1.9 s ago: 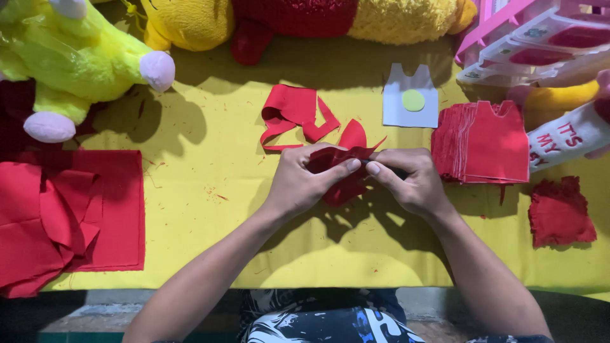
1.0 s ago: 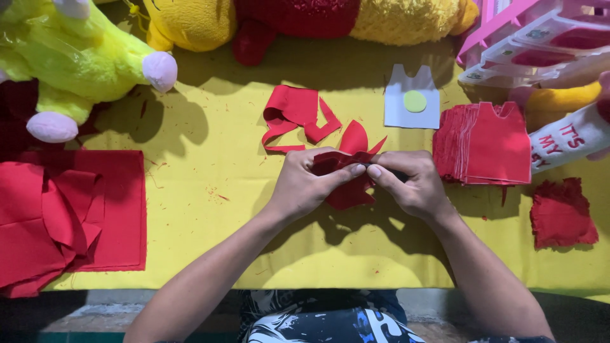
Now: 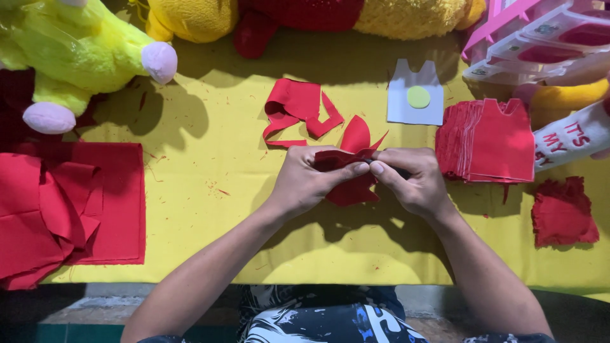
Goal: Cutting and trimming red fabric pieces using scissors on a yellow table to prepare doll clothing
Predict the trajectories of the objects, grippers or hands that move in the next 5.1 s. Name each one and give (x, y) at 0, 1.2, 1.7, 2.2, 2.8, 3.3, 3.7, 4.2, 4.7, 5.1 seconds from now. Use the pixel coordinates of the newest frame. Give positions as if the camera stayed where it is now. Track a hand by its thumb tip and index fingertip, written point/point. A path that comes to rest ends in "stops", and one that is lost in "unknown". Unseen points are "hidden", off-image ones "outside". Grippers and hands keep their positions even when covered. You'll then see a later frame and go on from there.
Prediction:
left hand: (373, 169)/(365, 167) (348, 159)/(350, 113) (349, 165)/(361, 158) (359, 178)/(365, 163) (359, 180)/(368, 163) stops
right hand: (374, 164)/(370, 176) (385, 160)/(374, 172) (386, 167)/(375, 177) (379, 176)/(366, 175) (375, 173)/(366, 176) stops

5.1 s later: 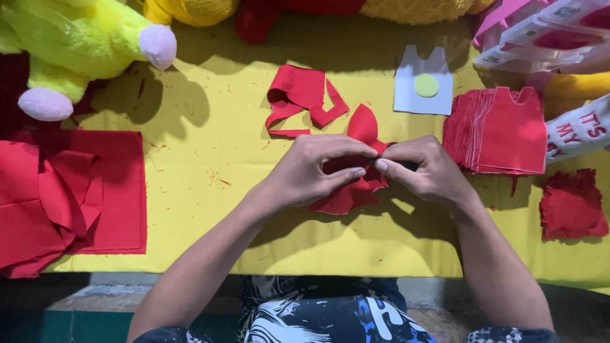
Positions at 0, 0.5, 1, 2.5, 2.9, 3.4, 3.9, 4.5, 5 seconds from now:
left hand: (367, 171)/(377, 155) (365, 172)/(376, 157) (353, 149)/(372, 143) (365, 164)/(373, 144) (367, 167)/(376, 145) (369, 168)/(377, 144) (371, 167)/(378, 145) (368, 162)/(375, 146) (370, 166)/(378, 151)
right hand: (379, 164)/(374, 173) (377, 165)/(378, 177) (386, 155)/(375, 159) (383, 158)/(370, 161) (381, 159)/(369, 164) (381, 158)/(369, 164) (382, 158)/(368, 163) (387, 157)/(371, 157) (383, 160)/(369, 163)

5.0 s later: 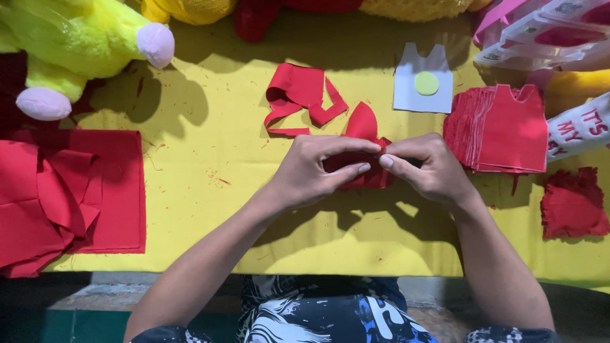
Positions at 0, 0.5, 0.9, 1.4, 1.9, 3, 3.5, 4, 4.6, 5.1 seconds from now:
left hand: (370, 165)/(378, 149) (370, 165)/(378, 147) (371, 165)/(380, 146) (371, 166)/(379, 146) (372, 168)/(382, 146) (373, 173)/(384, 148) (374, 176)/(387, 150) (363, 158)/(380, 136) (350, 148)/(363, 146) (356, 147)/(367, 135)
right hand: (382, 159)/(369, 162) (380, 159)/(378, 170) (376, 156)/(390, 177) (377, 157)/(380, 172) (379, 158)/(384, 174) (375, 161)/(391, 179) (376, 163)/(384, 177) (379, 158)/(367, 158) (388, 152)/(371, 148) (384, 157)/(374, 148)

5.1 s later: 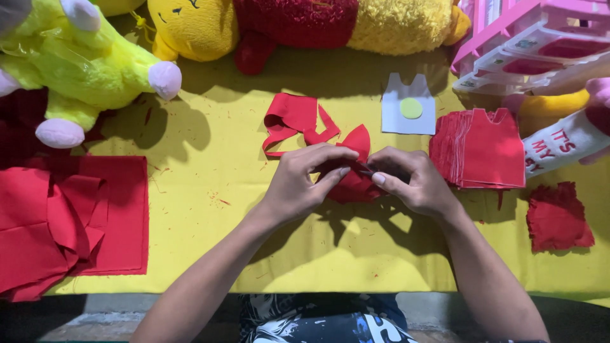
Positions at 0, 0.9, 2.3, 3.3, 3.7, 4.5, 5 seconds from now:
left hand: (347, 168)/(356, 156) (356, 179)/(363, 160) (360, 183)/(365, 161) (361, 188)/(367, 164) (362, 190)/(370, 165) (364, 193)/(371, 166) (365, 195)/(372, 165)
right hand: (374, 176)/(365, 168) (375, 172)/(362, 172) (375, 173)/(368, 178) (369, 173)/(381, 192) (367, 175)/(383, 194) (368, 176)/(383, 194) (369, 177)/(378, 194)

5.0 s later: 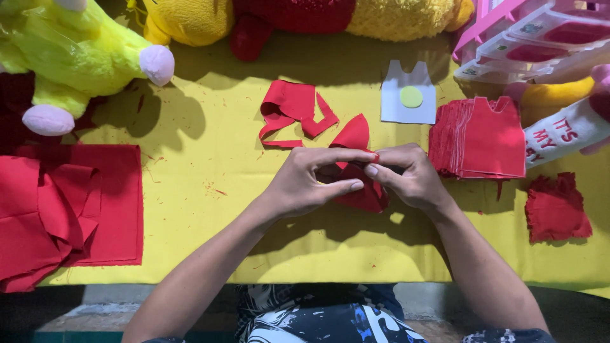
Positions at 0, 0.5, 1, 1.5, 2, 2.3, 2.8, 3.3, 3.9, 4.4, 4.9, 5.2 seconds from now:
left hand: (364, 184)/(371, 153) (352, 171)/(359, 135) (327, 153)/(338, 120) (323, 137)/(328, 117) (348, 160)/(348, 141) (343, 152)/(344, 139) (353, 166)/(344, 143) (352, 167)/(345, 136) (363, 167)/(357, 151) (372, 164)/(357, 155) (338, 132)/(329, 132) (344, 139)/(327, 130)
right hand: (368, 166)/(376, 184) (387, 156)/(375, 156) (374, 149)/(372, 139) (366, 160)/(362, 145) (371, 154)/(370, 145) (374, 152)/(373, 146) (370, 155)/(372, 152) (362, 163)/(359, 158) (382, 141)/(385, 133) (375, 154)/(376, 148) (385, 129)/(366, 127) (363, 145)/(352, 132)

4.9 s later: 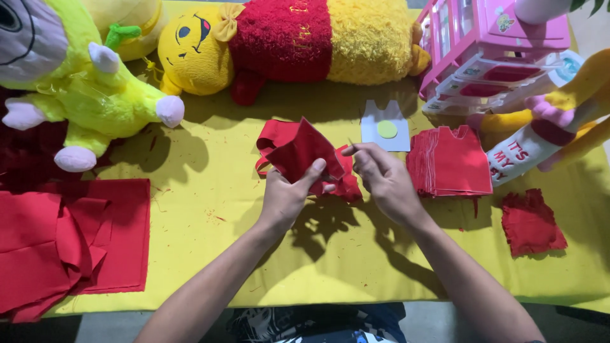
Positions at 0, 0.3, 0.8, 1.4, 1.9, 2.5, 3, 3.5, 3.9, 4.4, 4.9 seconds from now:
left hand: (322, 158)/(315, 160) (327, 164)/(314, 158) (329, 166)/(313, 163) (333, 169)/(323, 167) (332, 170)/(321, 172) (334, 169)/(321, 175) (330, 170)/(318, 174) (331, 171)/(319, 174) (331, 165)/(322, 171) (332, 168)/(321, 171) (336, 168)/(323, 174)
right hand: (361, 155)/(346, 154) (344, 169)/(335, 159) (335, 181)/(328, 167) (340, 178)/(334, 169) (340, 179)/(335, 172) (341, 178)/(334, 173) (340, 178)/(335, 173) (340, 178)/(335, 174) (338, 175)/(334, 171) stops

